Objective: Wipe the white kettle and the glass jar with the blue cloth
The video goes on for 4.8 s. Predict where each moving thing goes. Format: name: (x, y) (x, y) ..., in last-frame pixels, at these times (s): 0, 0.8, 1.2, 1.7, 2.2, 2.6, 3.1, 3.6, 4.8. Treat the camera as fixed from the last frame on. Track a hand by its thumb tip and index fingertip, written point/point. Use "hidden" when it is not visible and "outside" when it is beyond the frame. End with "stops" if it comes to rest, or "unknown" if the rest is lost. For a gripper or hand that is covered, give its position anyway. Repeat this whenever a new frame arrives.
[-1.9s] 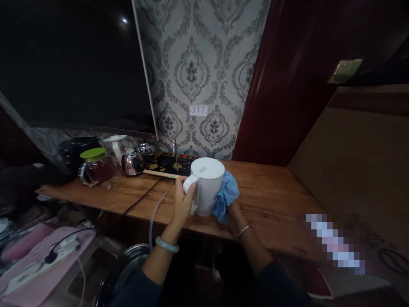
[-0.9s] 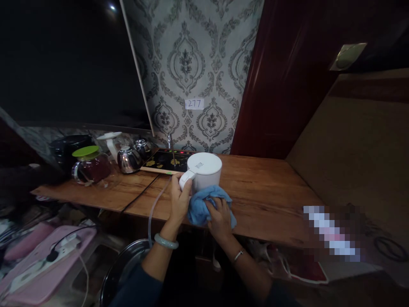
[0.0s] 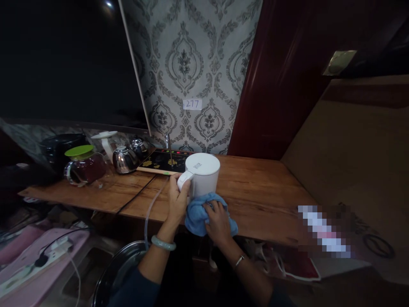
blue cloth: (206, 213) (173, 238) (173, 182) (175, 210) (183, 158) (171, 195) (172, 209) (222, 158) (223, 192)
left hand: (188, 180)/(185, 177) (170, 224)/(167, 215) (171, 176)/(170, 170) (179, 197)/(180, 192) (185, 154)/(185, 151) (181, 183)/(180, 182) (168, 202)/(163, 187) (187, 180)/(179, 169) (189, 178)/(186, 178)
right hand: (211, 219)/(201, 205) (184, 250)/(176, 215) (212, 181)/(211, 165) (205, 179)/(206, 165) (204, 179)/(205, 165) (203, 179)/(205, 165) (188, 227)/(202, 181) (221, 172)/(226, 148) (223, 186)/(219, 189)

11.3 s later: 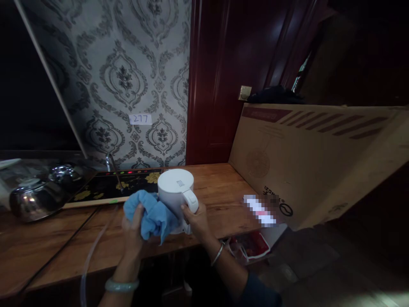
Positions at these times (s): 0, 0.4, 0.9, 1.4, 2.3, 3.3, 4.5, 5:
white electric kettle: (177, 198) (178, 194) (177, 209) (177, 206) (177, 205) (174, 212) (175, 202) (174, 200)
blue cloth: (161, 210) (169, 210) (172, 188) (171, 196) (168, 185) (174, 184) (159, 227) (172, 236)

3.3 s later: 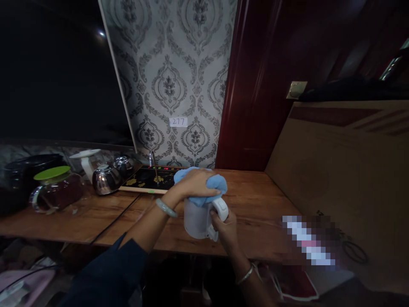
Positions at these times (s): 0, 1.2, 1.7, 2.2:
white electric kettle: (201, 212) (203, 202) (202, 200) (206, 198)
blue cloth: (203, 185) (185, 222) (197, 235) (193, 230)
left hand: (217, 190)/(216, 180) (184, 215)/(187, 217) (194, 228)/(189, 217) (189, 224)/(184, 216)
right hand: (210, 210)/(211, 211) (211, 210)/(214, 212) (210, 210)/(215, 213) (219, 202)/(219, 199)

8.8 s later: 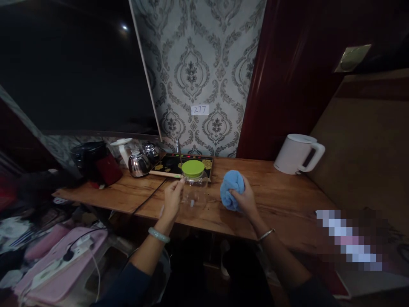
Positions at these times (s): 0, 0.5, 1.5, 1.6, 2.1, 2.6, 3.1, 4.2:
blue cloth: (231, 189) (210, 191) (218, 202) (220, 203) (214, 183) (218, 199) (219, 189) (181, 181)
glass jar with green lid: (193, 186) (192, 185) (196, 187) (195, 188) (195, 188) (196, 189) (207, 185) (206, 183)
left hand: (184, 180)/(179, 191) (187, 181)/(182, 192) (182, 170)/(174, 183) (181, 169)/(173, 181) (179, 165)/(178, 177) (177, 166)/(178, 179) (191, 179)/(191, 193) (182, 175)/(179, 168)
right hand: (230, 189)/(236, 173) (207, 204)/(209, 184) (217, 201)/(212, 191) (219, 201)/(214, 191) (215, 182)/(210, 174) (219, 196)/(216, 189) (217, 200)/(225, 182) (200, 195)/(199, 189)

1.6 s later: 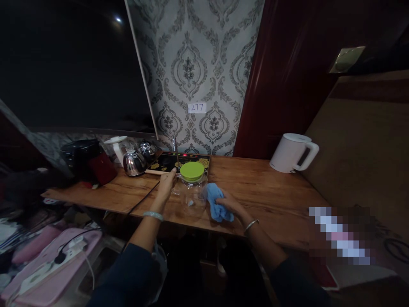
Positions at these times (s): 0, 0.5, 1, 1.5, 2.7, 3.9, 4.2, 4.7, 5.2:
blue cloth: (217, 203) (212, 183) (215, 198) (217, 189) (178, 182) (189, 210) (144, 188) (116, 189) (123, 187)
glass jar with green lid: (192, 188) (192, 188) (193, 188) (204, 185) (203, 182) (208, 189) (207, 191) (207, 189) (207, 184)
left hand: (178, 168)/(169, 181) (176, 164)/(175, 176) (174, 165)/(175, 178) (189, 178)/(188, 192) (179, 175)/(176, 167) (186, 196)/(187, 194) (142, 182)/(137, 177) (148, 181)/(148, 174) (210, 188)/(198, 168)
right hand: (217, 201)/(211, 191) (213, 182)/(207, 174) (216, 195)/(213, 189) (214, 200)/(222, 182) (198, 194)/(196, 189) (217, 194)/(219, 208) (217, 195)/(219, 208) (216, 195)/(217, 208) (215, 179)/(218, 166)

